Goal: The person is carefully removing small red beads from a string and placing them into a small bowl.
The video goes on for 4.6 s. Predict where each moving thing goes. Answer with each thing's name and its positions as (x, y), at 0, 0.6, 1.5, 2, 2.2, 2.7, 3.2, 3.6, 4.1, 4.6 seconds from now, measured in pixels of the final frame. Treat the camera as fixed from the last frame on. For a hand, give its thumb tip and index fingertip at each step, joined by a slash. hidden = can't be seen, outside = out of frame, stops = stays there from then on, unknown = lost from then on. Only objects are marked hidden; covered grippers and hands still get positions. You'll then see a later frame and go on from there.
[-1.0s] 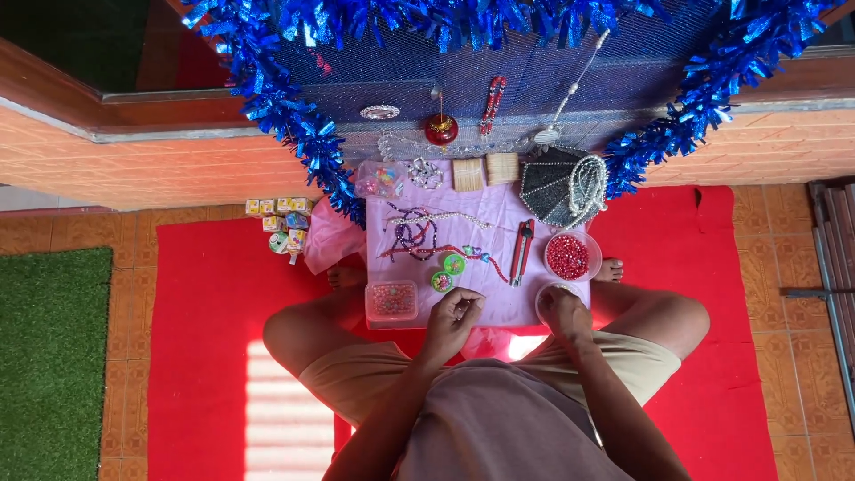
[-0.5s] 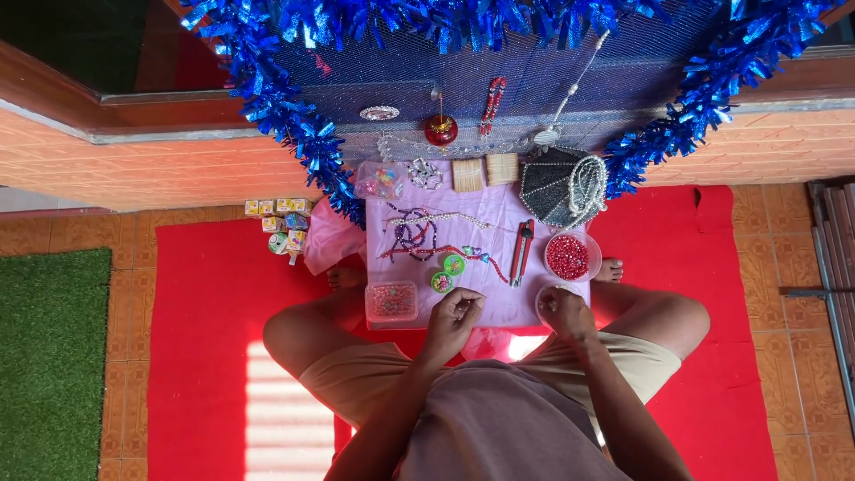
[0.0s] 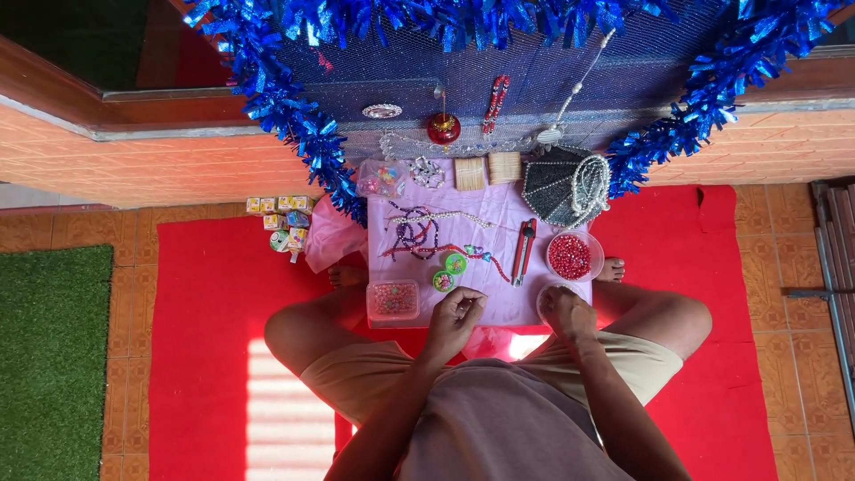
thin clear beading string: (482, 297) (484, 296) (484, 298) (479, 292) (479, 293) (479, 293) (479, 295) (486, 296) (505, 303) (507, 316)
small bead: hidden hidden hidden hidden hidden hidden hidden (551, 295) (532, 288) (527, 299)
left hand: (481, 301)/(484, 300) (480, 303)/(483, 301) (482, 303)/(485, 302) (477, 298)/(480, 296) (477, 300)/(480, 298) (478, 301)/(481, 300) (479, 302)/(482, 300) (485, 302)/(487, 301) (503, 309)/(504, 307) (505, 321)/(505, 323)
right hand: (550, 303)/(547, 299) (548, 305)/(547, 305) (551, 304)/(548, 305) (545, 302)/(548, 303) (545, 303)/(547, 305) (548, 303)/(548, 305) (548, 303)/(548, 303) (549, 299)/(549, 291) (540, 288)/(535, 280) (535, 302)/(533, 292)

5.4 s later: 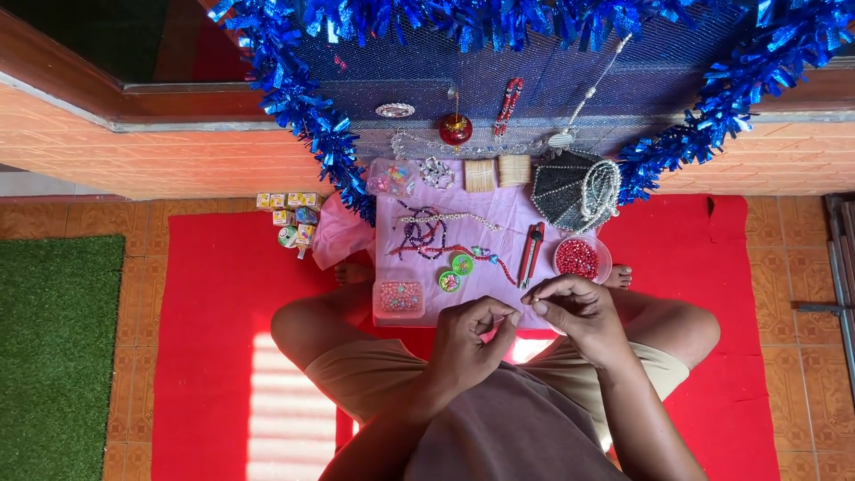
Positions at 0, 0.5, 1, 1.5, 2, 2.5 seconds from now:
small bead: (532, 301) (529, 310) (537, 311) stops
right hand: (535, 309)/(539, 299) (529, 320)/(533, 310) (541, 317)/(545, 308) (551, 313)/(549, 303) stops

